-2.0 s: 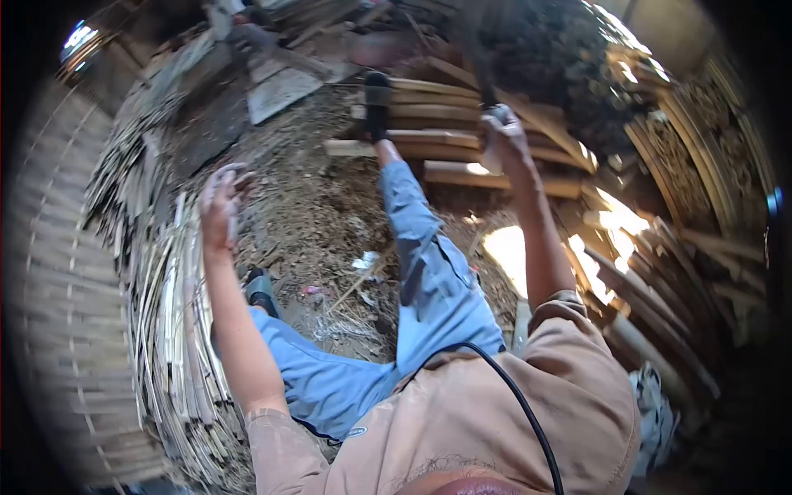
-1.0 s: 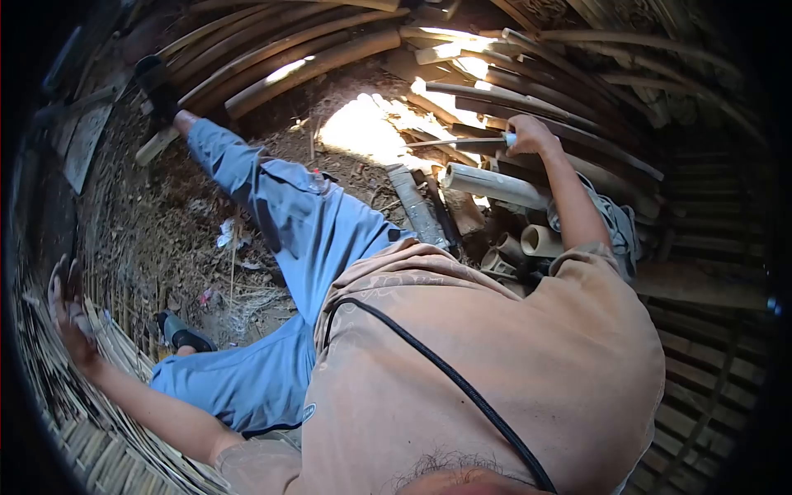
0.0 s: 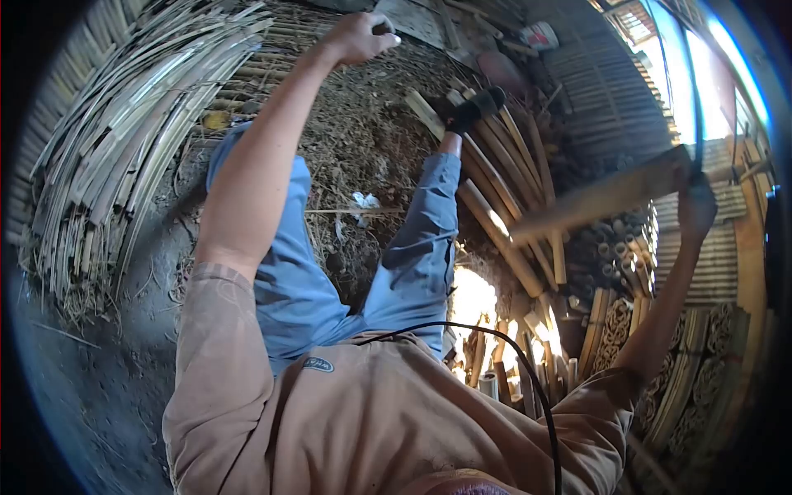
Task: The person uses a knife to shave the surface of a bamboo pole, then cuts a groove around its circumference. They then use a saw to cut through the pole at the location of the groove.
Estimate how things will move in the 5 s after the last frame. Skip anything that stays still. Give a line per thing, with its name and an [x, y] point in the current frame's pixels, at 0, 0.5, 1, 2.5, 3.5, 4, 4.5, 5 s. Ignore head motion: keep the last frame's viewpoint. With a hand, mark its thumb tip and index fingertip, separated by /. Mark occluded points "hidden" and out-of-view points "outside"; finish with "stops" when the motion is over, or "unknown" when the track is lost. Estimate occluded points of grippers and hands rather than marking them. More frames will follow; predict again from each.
long knife with dark blade: [697, 118] outside [427, 25] [352, 189] [361, 189] [351, 164] [383, 188] [373, 176]
thick bamboo pole section: [600, 198] [429, 50] [387, 104] [356, 133] [345, 133] [350, 136] stops
left hand: [401, 41]/[391, 33] [447, 59]/[429, 6] [416, 66]/[418, 19] [325, 86]/[317, 70] [317, 71]/[302, 65] [326, 76]/[316, 67] [342, 87]/[332, 61] [336, 85]/[326, 73]
right hand: [680, 175]/[686, 174] [487, 12]/[512, 20] [414, 53]/[423, 51] [351, 216]/[351, 212] [356, 214]/[356, 213] [354, 213]/[352, 213] [377, 213]/[388, 196] [368, 212]/[367, 213]

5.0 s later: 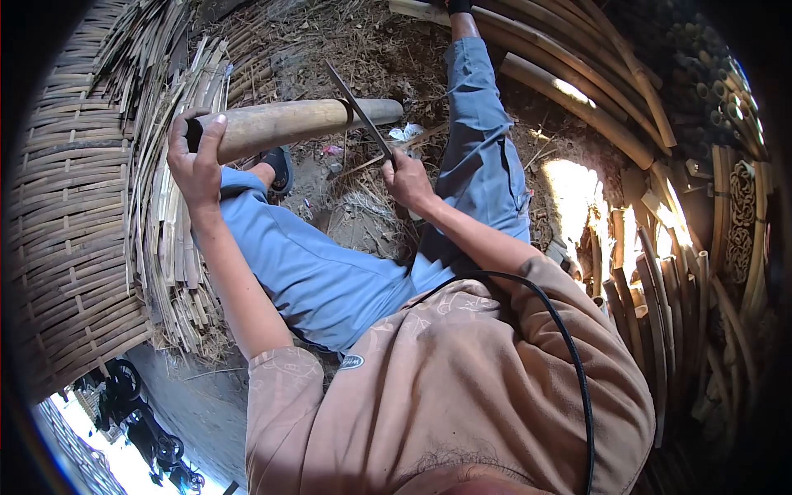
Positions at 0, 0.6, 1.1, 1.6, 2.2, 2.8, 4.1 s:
long knife with dark blade: [368, 123] [339, 122] [373, 123] [370, 117] [359, 124] [358, 120] [367, 119]
left hand: [215, 119]/[207, 112] [219, 117]/[209, 114] [226, 136]/[217, 99] [221, 106]/[207, 96] [219, 123]/[209, 108] [199, 113]/[197, 117] [210, 115]/[207, 103]

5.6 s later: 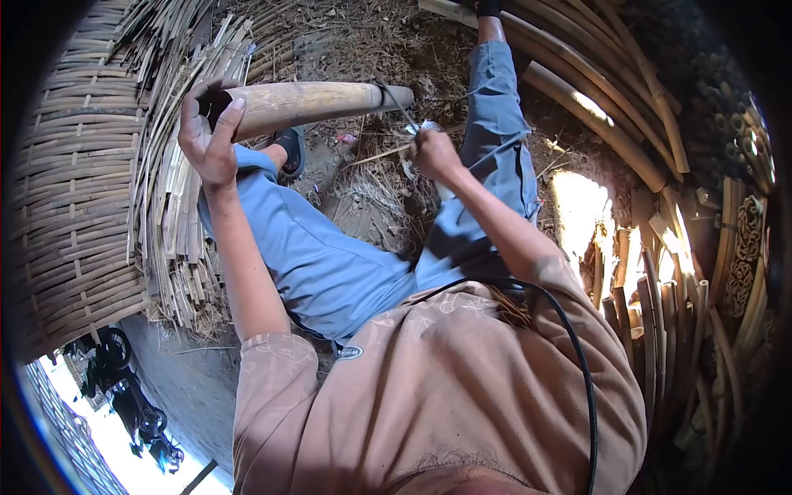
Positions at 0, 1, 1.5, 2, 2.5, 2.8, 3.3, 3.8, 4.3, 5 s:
long knife with dark blade: [400, 109] [390, 118] [398, 110] [363, 127] [391, 124] [377, 123] [395, 124] [349, 139] [339, 141] [373, 132]
thick bamboo pole section: [308, 103] [306, 102] [313, 105] [318, 124] [320, 118] [317, 118] [317, 116] [338, 157] [341, 166] [345, 166]
left hand: [233, 100]/[225, 77] [235, 94]/[224, 80] [229, 106]/[217, 90] [232, 144]/[218, 117] [221, 122]/[214, 113] [219, 117]/[210, 113] [220, 117]/[211, 113] [282, 204]/[274, 175] [303, 227]/[287, 207] [300, 235]/[286, 210]
right hand: [410, 143]/[416, 145] [408, 161]/[412, 159] [406, 144]/[412, 146] [394, 167]/[398, 165] [396, 155]/[401, 158] [392, 165]/[397, 164] [402, 155]/[407, 154] [388, 181]/[388, 176] [389, 167]/[390, 166] [393, 146]/[402, 148]

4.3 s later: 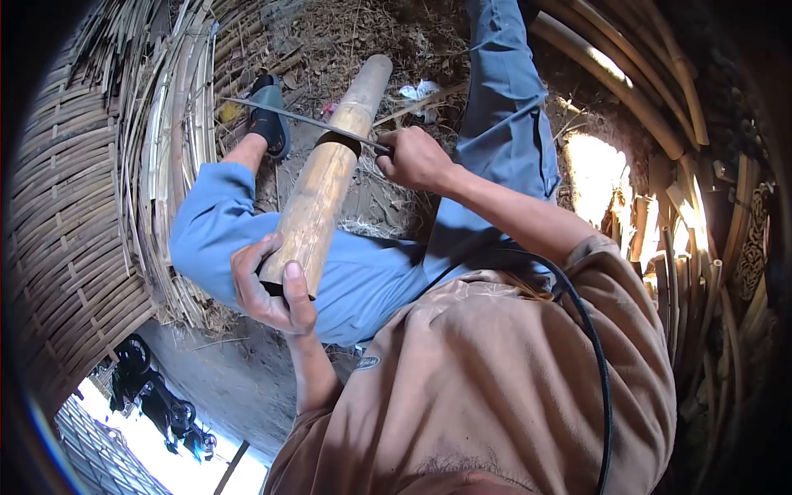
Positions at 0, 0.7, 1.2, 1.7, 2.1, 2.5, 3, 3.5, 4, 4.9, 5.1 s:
long knife with dark blade: [322, 125] [362, 106] [328, 113] [328, 117] [332, 113] [334, 117] [320, 120] [341, 95] [349, 89] [334, 102] [340, 104]
left hand: [293, 265]/[270, 241] [292, 272]/[269, 241] [296, 269]/[274, 245] [294, 270]/[271, 243] [280, 263]/[262, 240] [281, 265]/[266, 246] [265, 263]/[260, 247] [270, 264]/[267, 250] [267, 265]/[266, 251] [256, 267]/[264, 253] [258, 265]/[265, 252]
right hand: [386, 149]/[387, 146] [388, 120]/[398, 121] [388, 136]/[399, 136] [394, 141]/[400, 142] [386, 147]/[394, 146] [387, 145]/[395, 145] [384, 148]/[390, 148] [390, 131]/[398, 132] [387, 128]/[395, 128] [388, 134]/[396, 133] [389, 138]/[398, 139]

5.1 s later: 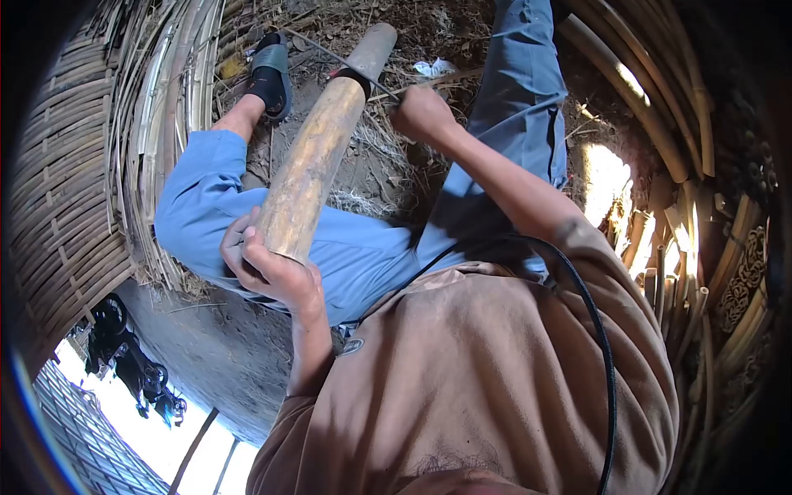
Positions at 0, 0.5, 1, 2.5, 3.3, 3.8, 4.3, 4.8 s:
long knife with dark blade: [353, 69] [359, 54] [342, 66] [352, 107] [331, 104] [346, 84] [345, 74] [360, 72]
thick bamboo pole section: [323, 140] [323, 136] [323, 135] [330, 179] [314, 172] [321, 166] [312, 164] [308, 162]
left hand: [246, 232]/[255, 218] [245, 233]/[256, 221] [250, 235]/[257, 223] [324, 267]/[267, 253] [316, 259]/[261, 243] [316, 252]/[258, 235] [297, 247]/[248, 237] [296, 239]/[244, 230]
right hand: [400, 112]/[408, 114] [398, 97]/[404, 98] [398, 107]/[404, 108] [390, 138]/[402, 139] [395, 135]/[405, 137] [393, 120]/[401, 124] [386, 105]/[393, 111] [385, 96]/[393, 103]

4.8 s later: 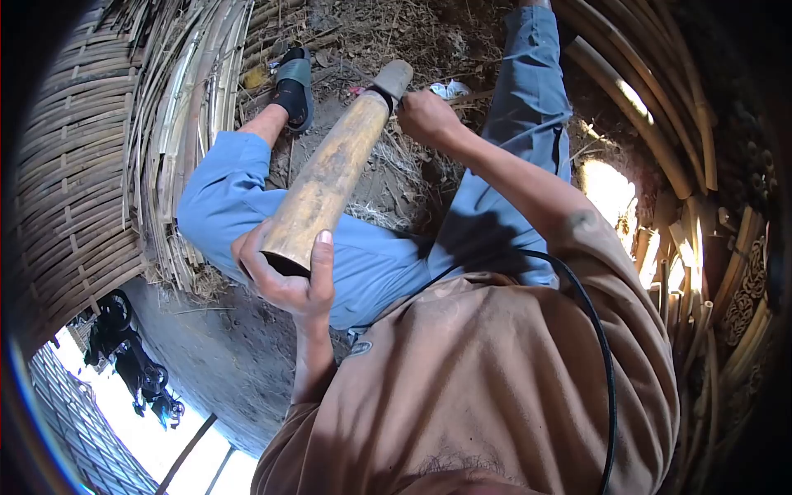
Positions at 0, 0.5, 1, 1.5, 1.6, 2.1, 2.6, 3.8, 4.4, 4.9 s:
long knife with dark blade: [381, 89] [355, 103] [356, 105] [354, 107] [364, 83] [379, 80] [380, 91] [398, 113] [356, 99] [378, 119]
thick bamboo pole section: [335, 163] [321, 154] [318, 153] [315, 153] [318, 153] [318, 153] [320, 154] [326, 192] [310, 181] [316, 186]
left hand: [320, 233]/[271, 220] [272, 222]/[242, 216] [286, 213]/[253, 210] [285, 212]/[252, 209] [285, 214]/[252, 210] [286, 210]/[251, 208] [293, 216]/[256, 210] [313, 264]/[257, 242] [291, 241]/[255, 214] [307, 245]/[268, 211]
right hand: [403, 113]/[411, 120] [390, 134]/[399, 142] [400, 133]/[406, 141] [396, 136]/[404, 142] [399, 122]/[404, 128] [397, 110]/[401, 116] [402, 112]/[410, 117] [419, 134]/[421, 132] [404, 130]/[411, 133] [410, 139]/[420, 141]

